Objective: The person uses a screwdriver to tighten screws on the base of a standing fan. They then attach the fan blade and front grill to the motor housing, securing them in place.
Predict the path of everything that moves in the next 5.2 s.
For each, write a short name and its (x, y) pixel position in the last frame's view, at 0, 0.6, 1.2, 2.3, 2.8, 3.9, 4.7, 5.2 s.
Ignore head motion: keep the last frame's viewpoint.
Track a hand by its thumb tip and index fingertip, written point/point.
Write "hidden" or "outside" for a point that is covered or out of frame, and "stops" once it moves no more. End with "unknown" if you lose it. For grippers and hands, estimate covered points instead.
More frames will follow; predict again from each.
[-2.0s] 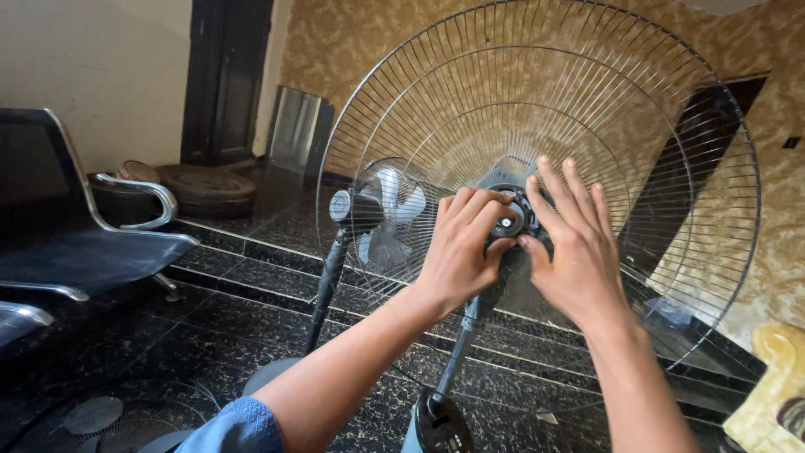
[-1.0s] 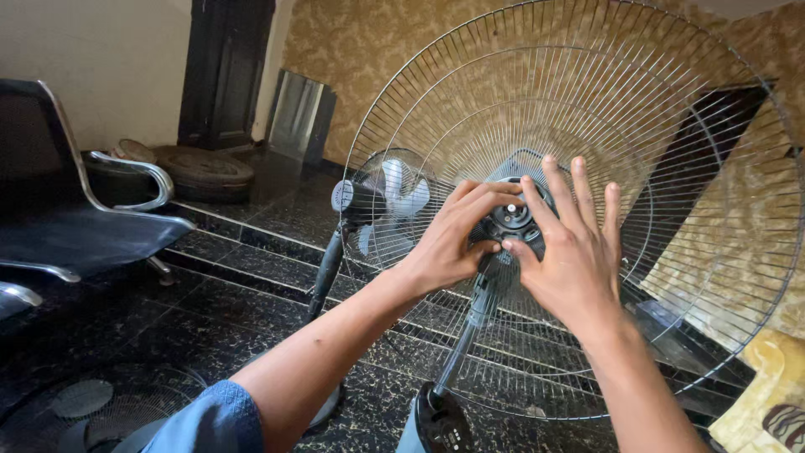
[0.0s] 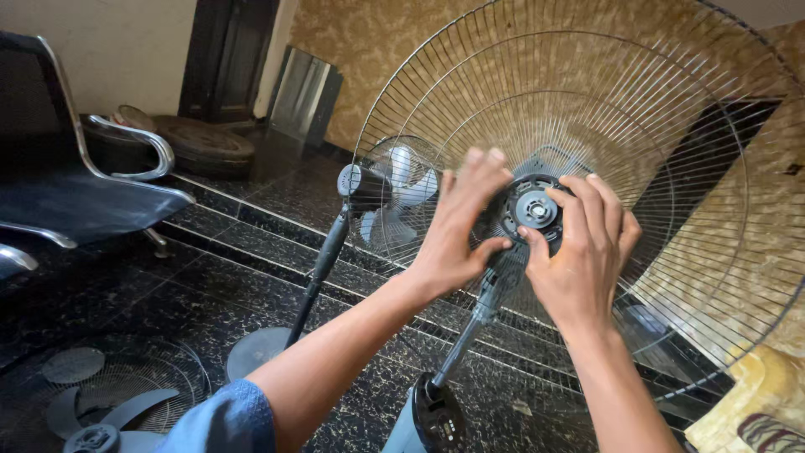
large wire rear fan grill: (572, 199) (571, 198) (569, 192) (578, 186) (573, 187) (548, 175) (391, 300) (391, 300)
left hand: (506, 244)/(514, 181) (526, 267)/(509, 172) (526, 247)/(513, 165) (527, 233)/(549, 160) (519, 251)/(538, 157) (323, 314)/(321, 298) (198, 362)/(200, 339) outside
right hand: (522, 232)/(550, 194) (511, 228)/(546, 196) (516, 222)/(545, 192) (517, 214)/(545, 184) (513, 217)/(543, 181) (530, 226)/(573, 192) (270, 354)/(266, 334) (251, 431)/(250, 417)

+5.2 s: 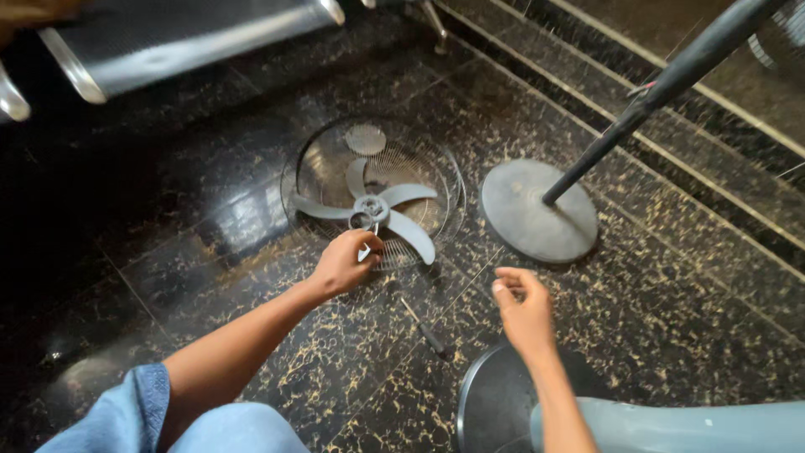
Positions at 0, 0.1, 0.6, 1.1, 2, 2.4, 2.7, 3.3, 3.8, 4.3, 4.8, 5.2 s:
dark plastic spacer ring: (361, 221) (361, 221) (370, 218) (371, 220) (375, 207) (428, 249) (510, 226) outside hidden hidden hidden hidden
left hand: (376, 258)/(378, 247) (374, 260)/(377, 250) (367, 243)/(368, 226) (375, 234)/(372, 204) (384, 220)/(377, 200) (425, 278)/(436, 210) (497, 265)/(514, 183) outside unknown
right hand: (498, 288)/(499, 273) (467, 300)/(468, 285) (380, 377)/(392, 340) (381, 383)/(393, 339) (383, 378)/(394, 333) (376, 360)/(385, 337) (471, 283)/(478, 261) outside unknown

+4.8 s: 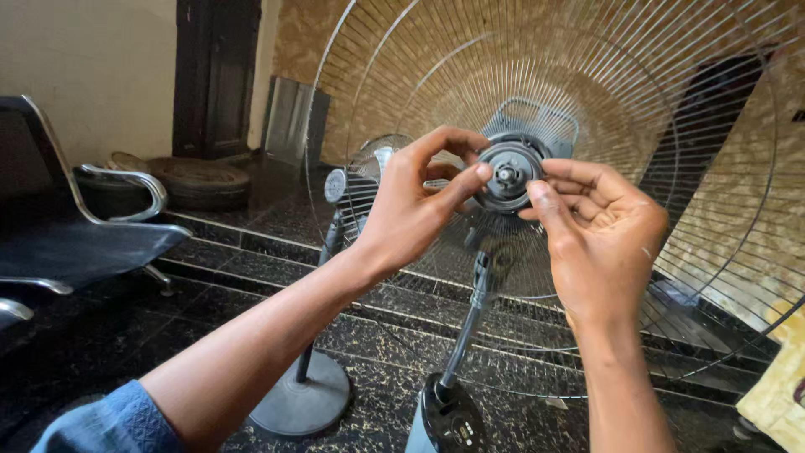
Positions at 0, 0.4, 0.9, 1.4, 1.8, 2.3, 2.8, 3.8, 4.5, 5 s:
dark plastic spacer ring: (508, 175) (511, 167) (514, 170) (511, 168) (511, 166) (485, 165) stops
left hand: (488, 173)/(488, 147) (503, 210)/(507, 128) (499, 203)/(504, 131) (498, 204)/(499, 130) (502, 206)/(495, 125) (416, 267)/(418, 247) outside outside outside outside
right hand: (535, 185)/(544, 168) (539, 180)/(549, 162) (537, 189)/(546, 166) (532, 189)/(543, 165) (531, 187)/(543, 165) (506, 255)/(512, 225) outside/(204, 438) outside outside outside

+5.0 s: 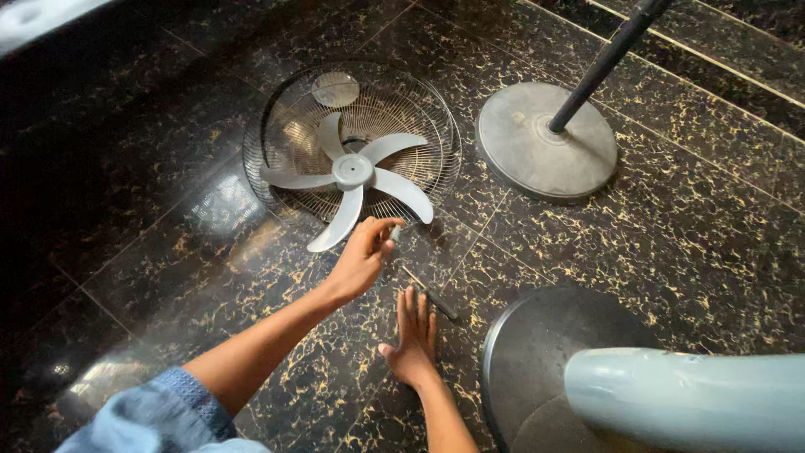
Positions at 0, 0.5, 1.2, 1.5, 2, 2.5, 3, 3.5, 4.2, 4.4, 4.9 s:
grey plastic lock nut: (395, 234) (457, 240) hidden hidden hidden hidden hidden hidden hidden hidden hidden
left hand: (392, 246)/(402, 228) (448, 245)/(472, 226) unknown
right hand: (385, 346)/(406, 289) (391, 345)/(400, 312) unknown

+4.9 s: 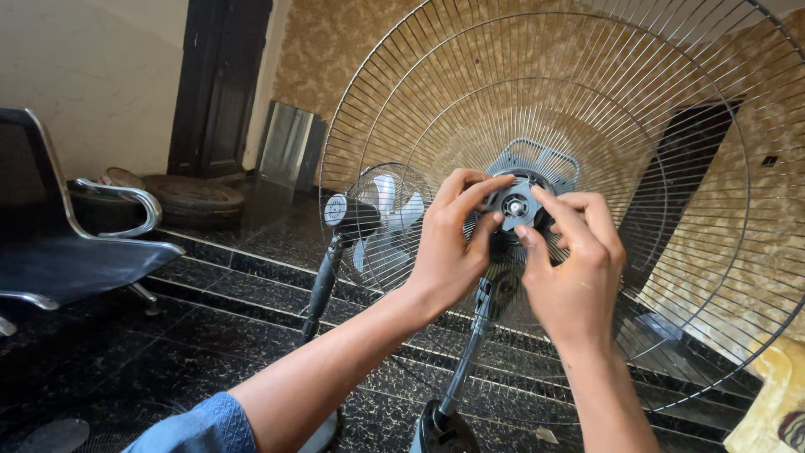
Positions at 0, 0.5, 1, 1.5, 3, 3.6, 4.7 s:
left hand: (495, 216)/(508, 176) (502, 229)/(504, 175) (490, 225)/(513, 170) (502, 210)/(497, 175) (500, 225)/(504, 168) (507, 233)/(512, 171) (509, 220)/(516, 203)
right hand: (520, 232)/(539, 186) (518, 227)/(536, 193) (525, 223)/(548, 183) (513, 217)/(537, 203) (526, 215)/(534, 190) (530, 217)/(546, 179) (515, 231)/(534, 205)

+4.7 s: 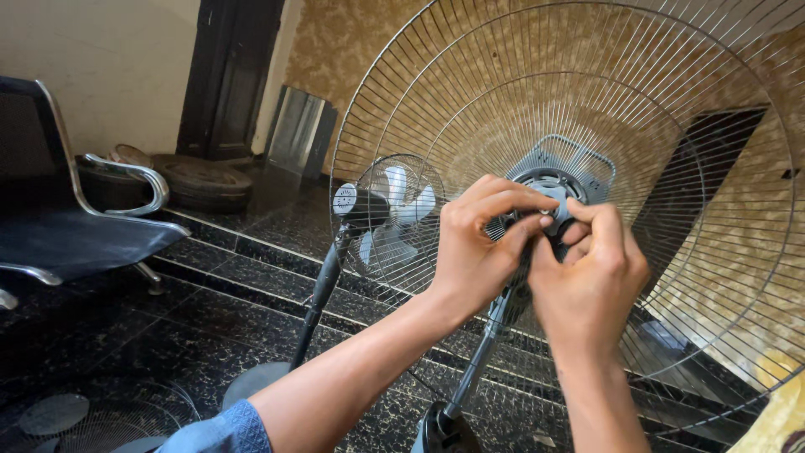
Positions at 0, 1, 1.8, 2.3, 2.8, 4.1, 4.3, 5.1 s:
grey plastic lock nut: (551, 201) (550, 197) (546, 205) (555, 208) (550, 206) (546, 202) (557, 208) (534, 213)
left hand: (539, 220)/(548, 203) (542, 221)/(548, 202) (548, 231)/(549, 212) (539, 229)/(558, 208) (543, 233)/(560, 209) (549, 228)/(556, 210) (557, 230)/(563, 213) (483, 253)/(492, 219)
right hand: (543, 233)/(566, 206) (542, 217)/(581, 174) (553, 235)/(551, 187) (540, 225)/(573, 194) (553, 234)/(538, 152) (552, 236)/(549, 187) (557, 231)/(563, 191) (531, 247)/(526, 176)

